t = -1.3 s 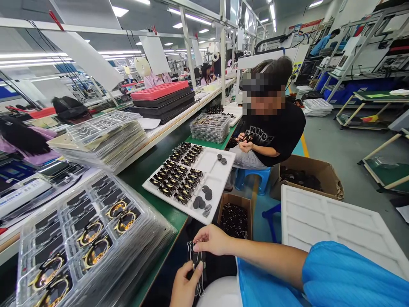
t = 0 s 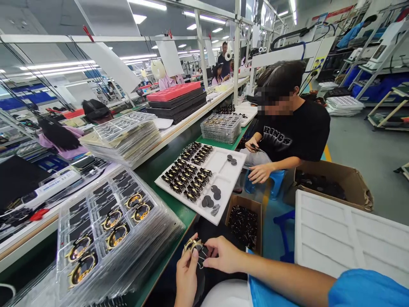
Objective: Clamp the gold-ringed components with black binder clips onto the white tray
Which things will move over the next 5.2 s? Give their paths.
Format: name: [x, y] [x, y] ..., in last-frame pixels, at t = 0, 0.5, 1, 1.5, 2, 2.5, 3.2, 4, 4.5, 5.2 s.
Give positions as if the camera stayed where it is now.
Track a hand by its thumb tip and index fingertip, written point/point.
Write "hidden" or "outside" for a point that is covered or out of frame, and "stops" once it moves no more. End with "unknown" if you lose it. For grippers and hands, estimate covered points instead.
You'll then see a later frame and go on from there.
gold-ringed component: [195, 251] [196, 248] [200, 247] [212, 197] [206, 195] [139, 219] [206, 197] [209, 195] [152, 209] [101, 211]
gold-ringed component: hidden hidden hidden [214, 196] [221, 182] [168, 177] [211, 195] [216, 192] [172, 176] [130, 192]
left hand: [199, 250]/[202, 243] [192, 252]/[197, 240] [198, 243]/[206, 241] [209, 197]/[211, 202] [209, 197]/[209, 192] [151, 215]/[144, 209] [205, 195]/[205, 191] [214, 197]/[208, 190] [147, 205]/[145, 194] [107, 207]/[107, 200]
right hand: [204, 270]/[207, 261] [202, 268]/[205, 265] [240, 230]/[239, 220] [213, 203]/[215, 200] [217, 187]/[221, 184] [165, 176]/[167, 174] [212, 200]/[206, 196] [218, 195]/[218, 193] [170, 174]/[169, 174] [182, 160]/[182, 162]

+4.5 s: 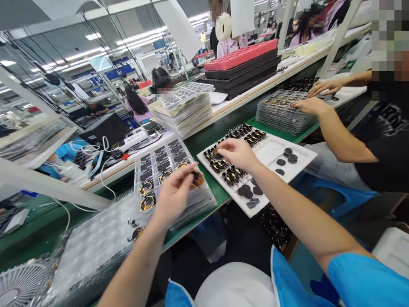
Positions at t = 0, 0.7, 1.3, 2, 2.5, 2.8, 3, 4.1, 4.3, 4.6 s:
gold-ringed component: [196, 178] [158, 165] [164, 166] stops
gold-ringed component: [219, 153] [179, 157] stops
gold-ringed component: hidden hidden [245, 167] [223, 224] [214, 236] [218, 233] [220, 235] [241, 247] [240, 241] [236, 223]
left hand: [195, 175]/[194, 163] [163, 164]/[163, 159] [225, 237]/[229, 230] [216, 228]/[218, 215] [209, 228]/[208, 215] [214, 233]/[224, 236] [223, 236]/[226, 241] [246, 253]/[242, 250] [249, 245]/[246, 247] [240, 228]/[242, 227]
right hand: [217, 151]/[216, 150] [230, 139]/[228, 141] [244, 165]/[247, 162] [227, 219]/[228, 222] [216, 234]/[217, 239] [221, 233]/[221, 235] [223, 240]/[227, 244] [236, 224]/[240, 230] [263, 217]/[268, 221] [256, 239]/[256, 224]

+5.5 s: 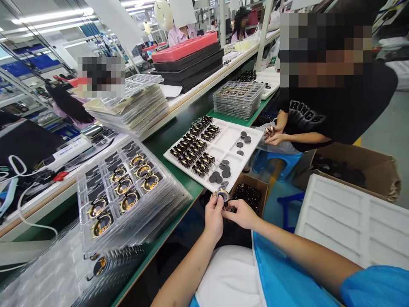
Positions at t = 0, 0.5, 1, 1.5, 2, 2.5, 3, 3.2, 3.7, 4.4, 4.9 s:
gold-ringed component: [222, 196] [221, 177] [219, 171] [207, 177] [75, 199] [95, 199] [96, 194] stops
gold-ringed component: hidden [227, 175] [231, 157] [230, 148] [136, 148] [134, 153] stops
gold-ringed component: hidden hidden hidden hidden hidden hidden [199, 168] [201, 167] [204, 211] [219, 216] [223, 222]
left hand: [220, 195]/[224, 193] [225, 172]/[226, 180] [224, 173]/[221, 166] [198, 170]/[210, 171] [86, 187]/[85, 191] [95, 191]/[91, 189] [186, 225]/[185, 219] [197, 220]/[197, 212] [197, 214]/[195, 203] [225, 222]/[225, 225] [232, 227]/[230, 233]
right hand: [220, 214]/[225, 216] [228, 183]/[229, 178] [227, 161]/[232, 158] [226, 146]/[227, 147] [134, 144]/[133, 145] [168, 143]/[170, 144] [197, 173]/[200, 172] [199, 172]/[203, 173] [206, 212]/[209, 214] [220, 210]/[221, 206] [222, 205]/[227, 211]

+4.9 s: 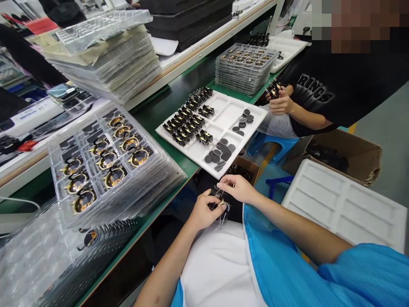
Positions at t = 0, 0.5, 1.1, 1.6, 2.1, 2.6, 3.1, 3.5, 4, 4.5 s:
gold-ringed component: [217, 200] [214, 186] [218, 181] [217, 165] [214, 150] [213, 151] [209, 154] stops
left hand: [225, 205]/[223, 210] [219, 188]/[221, 189] [216, 179]/[221, 180] [218, 164]/[220, 169] [220, 148]/[218, 147] [216, 157]/[215, 149] [214, 159]/[211, 152] [210, 154]/[210, 151] [213, 157]/[214, 151] [213, 162]/[214, 153]
right hand: [217, 185]/[221, 190] [239, 185]/[242, 169] [220, 195]/[220, 188] [238, 185]/[240, 171] [225, 148]/[228, 144] [226, 145]/[230, 141] [228, 142]/[232, 139] [226, 140]/[231, 138] [224, 143]/[229, 140] [224, 143]/[229, 140]

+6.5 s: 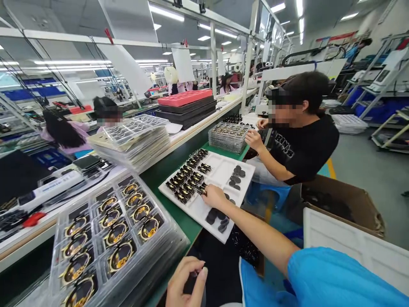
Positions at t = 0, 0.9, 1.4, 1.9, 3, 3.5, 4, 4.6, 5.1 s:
gold-ringed component: [203, 190] [201, 256] [205, 249] [223, 270] [213, 255] [204, 252] [222, 225] [217, 215] [209, 205]
gold-ringed component: hidden hidden hidden hidden hidden hidden hidden [224, 214] [227, 198]
black binder clip: hidden hidden hidden [223, 290] [223, 264] [225, 268] [241, 248] hidden hidden
left hand: [205, 267]/[203, 264] [194, 252]/[189, 239] [205, 256]/[206, 250] [225, 268]/[225, 277] [219, 254]/[220, 252] [207, 252]/[209, 253] [223, 227]/[225, 225] [219, 209]/[222, 214] [216, 205]/[209, 198]
right hand: [203, 196]/[205, 198] [201, 258]/[208, 264] [208, 256]/[211, 259] [222, 241]/[221, 240] [220, 277]/[216, 266] [222, 288]/[221, 268] [237, 253]/[242, 258] [222, 220]/[224, 216] [225, 200]/[229, 197]

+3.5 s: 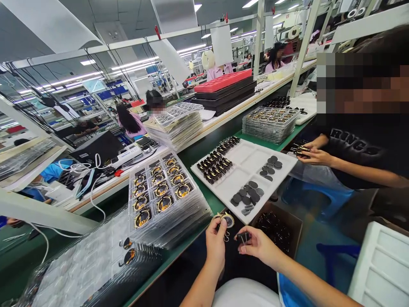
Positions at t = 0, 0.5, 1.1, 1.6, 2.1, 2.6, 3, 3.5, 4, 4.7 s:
gold-ringed component: [225, 221] [246, 204] [242, 196] [235, 187] [230, 183] [150, 162] [154, 163] stops
gold-ringed component: hidden hidden [249, 196] [256, 183] [258, 179] [183, 153] [165, 157] stops
gold-ringed component with binder clips: hidden hidden hidden hidden hidden hidden hidden [208, 174] [217, 173] [233, 223]
black binder clip: [243, 238] [263, 230] hidden hidden hidden hidden hidden hidden hidden hidden
left hand: [228, 220]/[230, 222] [245, 204]/[249, 205] [244, 190]/[247, 195] [242, 187]/[236, 180] [226, 174]/[236, 179] [159, 162]/[156, 157] [155, 163]/[155, 160] [163, 185]/[163, 179] [219, 219]/[220, 213] [235, 222]/[239, 223]
right hand: [238, 250]/[239, 238] [257, 232]/[262, 238] [246, 200]/[248, 198] [252, 184]/[258, 183] [256, 175]/[258, 177] [182, 150]/[183, 149] [163, 155]/[163, 154] [205, 173]/[210, 172] [215, 175]/[219, 182] [235, 222]/[238, 230]

